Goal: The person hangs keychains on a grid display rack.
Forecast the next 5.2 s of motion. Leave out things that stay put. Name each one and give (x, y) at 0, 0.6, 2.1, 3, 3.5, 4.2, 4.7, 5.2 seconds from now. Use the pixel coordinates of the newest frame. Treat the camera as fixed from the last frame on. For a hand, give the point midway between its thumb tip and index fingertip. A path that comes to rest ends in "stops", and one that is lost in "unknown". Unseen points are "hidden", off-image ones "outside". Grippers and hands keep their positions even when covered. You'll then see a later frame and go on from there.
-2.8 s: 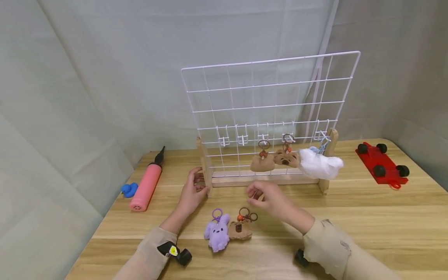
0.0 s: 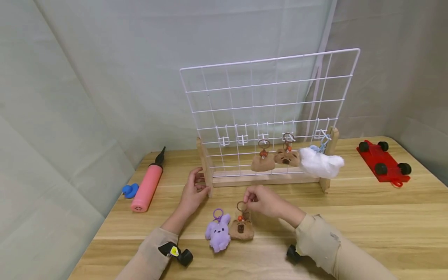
brown capybara plush keychain: (242, 229) (243, 209) (245, 171) (245, 167) (245, 166) stops
right hand: (240, 206) (241, 192) (244, 146) (241, 145) (240, 146) (241, 143) (242, 136) (245, 142)

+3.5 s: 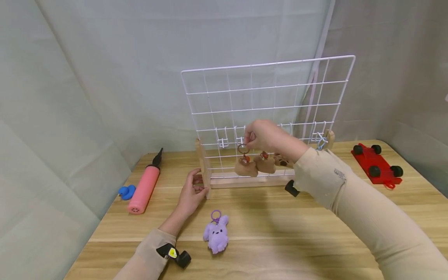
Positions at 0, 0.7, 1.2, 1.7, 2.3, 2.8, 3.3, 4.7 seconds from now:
right hand: (240, 148) (240, 144) (241, 138) (245, 143) (234, 168) (216, 187) (209, 198) (208, 217)

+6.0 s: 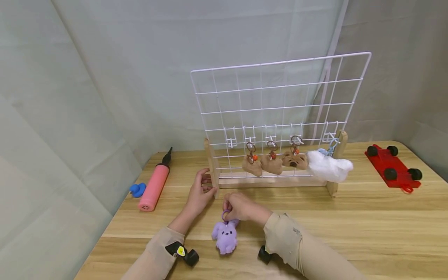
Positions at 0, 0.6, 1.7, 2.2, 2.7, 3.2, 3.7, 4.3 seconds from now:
purple bunny plush keychain: (225, 236) (226, 236) (228, 228) (231, 211) (231, 199) (231, 185) (235, 170) (234, 165)
right hand: (218, 216) (218, 216) (220, 202) (222, 194) (223, 180) (223, 163) (224, 147) (225, 144)

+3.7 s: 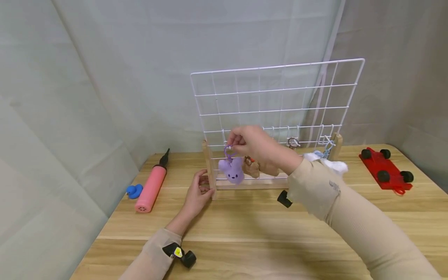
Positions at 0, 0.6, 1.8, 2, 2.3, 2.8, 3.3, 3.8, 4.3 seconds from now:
right hand: (223, 149) (223, 145) (223, 148) (223, 148) (223, 145) (224, 140) (227, 141) (235, 151) (252, 180)

